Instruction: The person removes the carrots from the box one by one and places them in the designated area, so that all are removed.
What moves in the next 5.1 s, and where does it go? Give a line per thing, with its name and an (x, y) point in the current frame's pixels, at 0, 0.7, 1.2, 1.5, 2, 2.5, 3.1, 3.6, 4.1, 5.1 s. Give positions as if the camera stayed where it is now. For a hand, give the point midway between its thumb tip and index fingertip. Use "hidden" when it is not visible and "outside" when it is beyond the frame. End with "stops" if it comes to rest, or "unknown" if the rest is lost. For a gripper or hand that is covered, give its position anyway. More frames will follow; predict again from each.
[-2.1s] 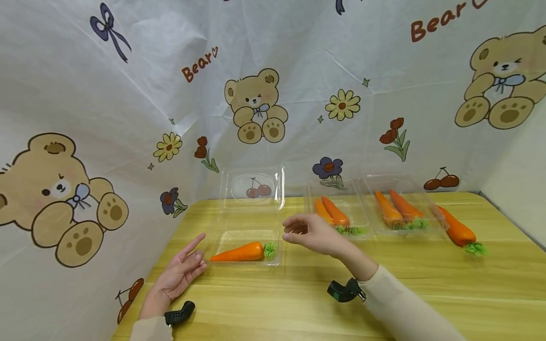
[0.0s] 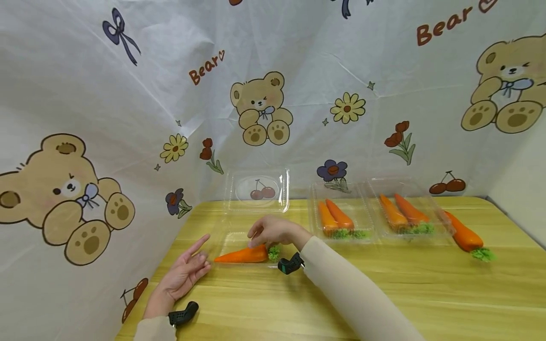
orange toy carrot: (248, 255) (248, 255) (248, 255) (248, 254) (250, 250) (252, 245) (257, 238) (268, 237) (278, 238) (319, 238)
right hand: (252, 244) (250, 253) (252, 258) (251, 256) (251, 252) (251, 247) (256, 238) (267, 238) (279, 238) (317, 235)

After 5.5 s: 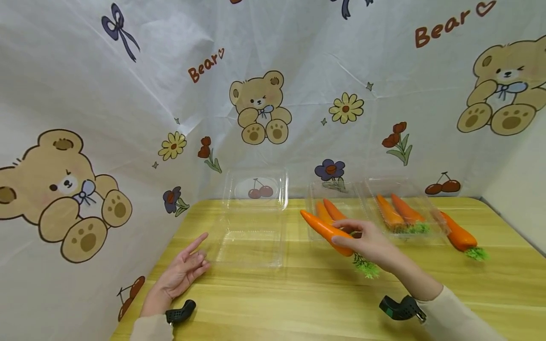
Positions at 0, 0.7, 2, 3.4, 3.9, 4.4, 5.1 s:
orange toy carrot: (336, 238) (375, 226) (451, 209) (482, 228) (476, 231) stops
right hand: (335, 234) (375, 221) (453, 205) (495, 229) (504, 236) (500, 237) (500, 225)

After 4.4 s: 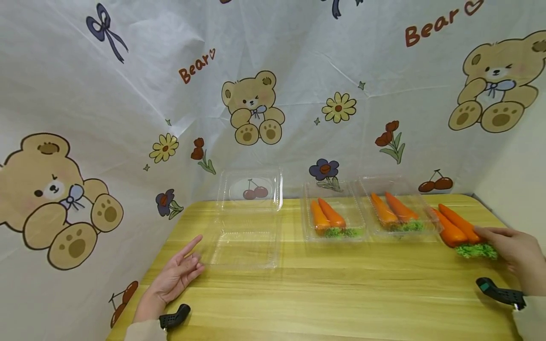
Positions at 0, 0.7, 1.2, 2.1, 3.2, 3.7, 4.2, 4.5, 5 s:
open clear plastic clamshell box: (247, 233) (247, 233) (247, 233) (247, 233) (247, 233) (247, 233) (246, 238) (242, 238) (235, 240)
left hand: (200, 250) (200, 249) (200, 249) (199, 249) (199, 251) (199, 253) (198, 254) (193, 256) (186, 257)
right hand: (492, 233) (492, 221) (464, 209) (399, 206) (322, 244) (293, 257) (279, 251) (275, 250) (267, 250)

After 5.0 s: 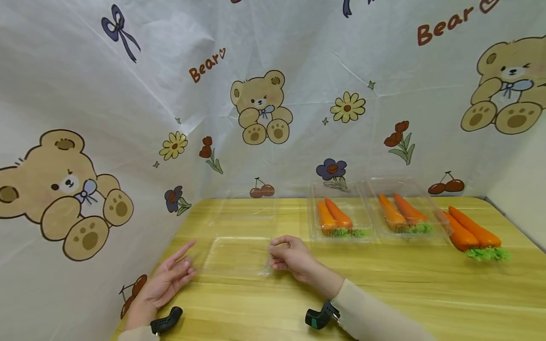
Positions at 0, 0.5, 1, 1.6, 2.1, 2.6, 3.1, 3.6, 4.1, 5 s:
open clear plastic clamshell box: (241, 238) (232, 237) (221, 237) (213, 238) stops
left hand: (193, 253) (181, 253) (171, 254) (161, 258) (155, 261) (153, 259) (149, 256) (143, 255) (152, 243) (219, 235)
right hand: (273, 249) (261, 249) (252, 249) (242, 247) (238, 247) (237, 247) (243, 244) (256, 244) (273, 252) (301, 258)

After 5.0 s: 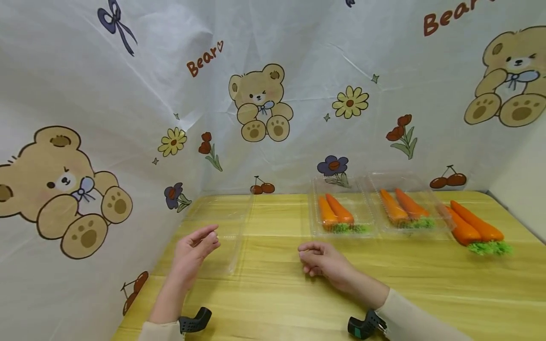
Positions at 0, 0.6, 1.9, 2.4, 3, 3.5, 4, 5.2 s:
closed clear plastic box with two carrots: (341, 207) (341, 207) (341, 208) (340, 210) (334, 216) (328, 220) (321, 224) (313, 226)
left hand: (220, 232) (259, 234) (286, 242) (304, 244) (308, 234) (302, 230) (299, 232) (306, 244)
right hand: (302, 254) (321, 250) (344, 238) (343, 242) (342, 248) (342, 252) (347, 253) (347, 252)

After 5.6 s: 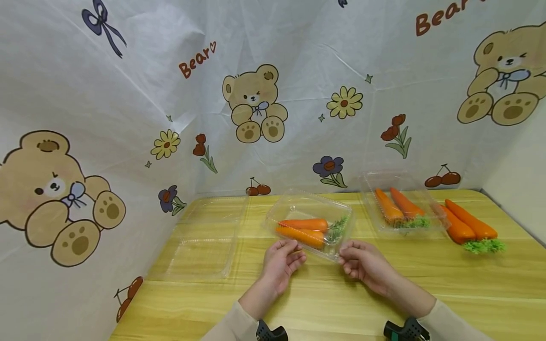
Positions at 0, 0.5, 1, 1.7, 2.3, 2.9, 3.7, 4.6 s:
left hand: (300, 243) (289, 239) (278, 238) (275, 233) stops
right hand: (344, 254) (353, 251) (360, 250) (358, 241) (359, 239) (360, 251) stops

